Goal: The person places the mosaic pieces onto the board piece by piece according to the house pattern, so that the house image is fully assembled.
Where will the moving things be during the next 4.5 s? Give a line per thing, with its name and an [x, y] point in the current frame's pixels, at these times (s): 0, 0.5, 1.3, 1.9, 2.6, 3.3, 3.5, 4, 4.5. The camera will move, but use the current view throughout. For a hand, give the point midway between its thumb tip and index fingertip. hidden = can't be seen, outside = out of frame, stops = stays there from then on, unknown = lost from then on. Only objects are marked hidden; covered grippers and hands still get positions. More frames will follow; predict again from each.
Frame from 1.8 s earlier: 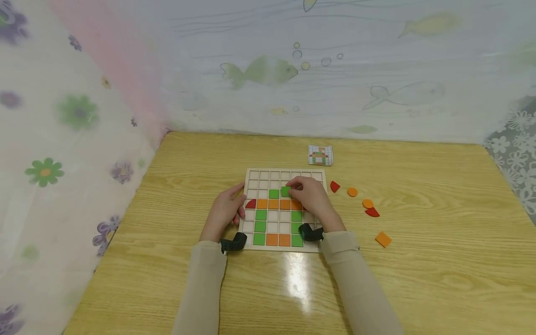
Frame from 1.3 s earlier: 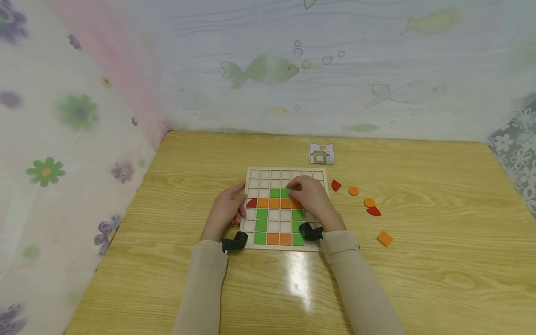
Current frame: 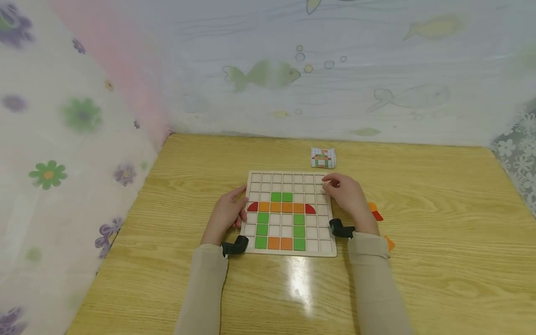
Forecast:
red quarter-circle tile: [337, 189] [337, 188] [336, 188] [333, 190] [321, 187] [300, 191] [294, 193] [283, 192] [269, 190]
right hand: [320, 183] [336, 185] [331, 189] [331, 185] [319, 184] [298, 189] [292, 191] [281, 190] [267, 187]

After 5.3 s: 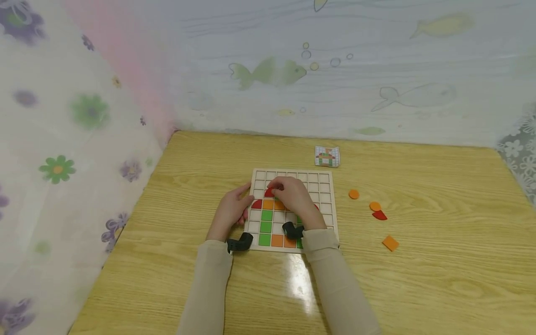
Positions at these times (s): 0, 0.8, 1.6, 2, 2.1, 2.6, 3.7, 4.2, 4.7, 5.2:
right hand: [267, 189] [268, 190] [270, 184] [286, 188] [291, 189] [315, 196] [361, 196] [374, 207] [374, 214] [375, 216]

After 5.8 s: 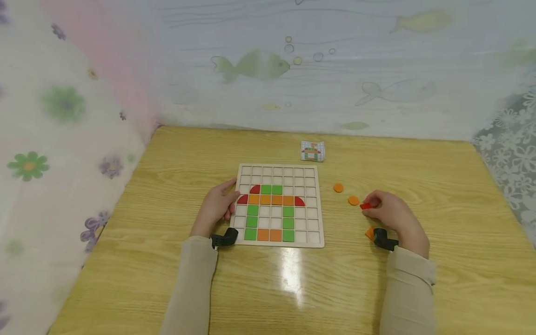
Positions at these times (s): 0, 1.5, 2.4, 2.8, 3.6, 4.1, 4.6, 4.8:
red quarter-circle tile: [366, 207] [367, 199] [363, 189] [354, 190] [321, 182] [308, 182] [302, 182] [297, 182]
right hand: [361, 208] [362, 201] [357, 191] [347, 189] [315, 183] [304, 184] [298, 182] [294, 182]

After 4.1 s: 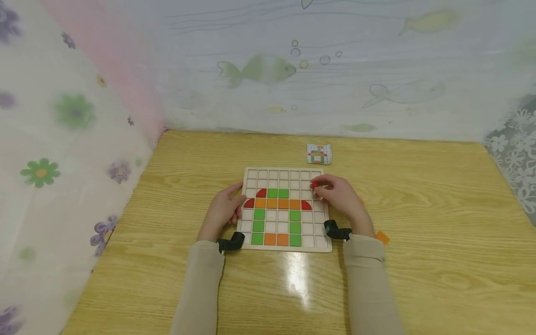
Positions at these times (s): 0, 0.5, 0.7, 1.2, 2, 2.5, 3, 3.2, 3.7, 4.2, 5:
red quarter-circle tile: [315, 185] [309, 186] [304, 186] [297, 189] [294, 194] stops
right hand: [311, 187] [305, 185] [300, 185] [293, 187] [292, 192] [292, 189] [294, 188] [296, 191] [306, 203] [334, 209] [368, 224]

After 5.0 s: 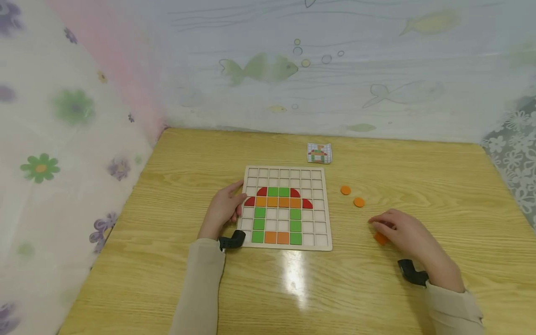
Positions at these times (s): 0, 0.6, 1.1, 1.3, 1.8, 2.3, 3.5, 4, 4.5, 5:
orange square tile: [381, 238] [382, 235] [379, 233] [379, 231] [376, 225] [365, 213] [329, 196] [318, 189] [308, 185] [297, 184]
right hand: [368, 223] [375, 235] [374, 232] [372, 229] [368, 223] [356, 211] [324, 197] [313, 190] [303, 185] [294, 182]

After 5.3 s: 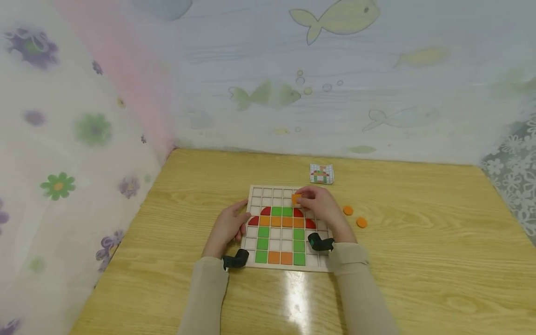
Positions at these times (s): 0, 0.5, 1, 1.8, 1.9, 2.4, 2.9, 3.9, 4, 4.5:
right hand: [293, 197] [289, 197] [287, 199] [289, 195] [291, 196] [307, 201] [331, 203] [358, 221] stops

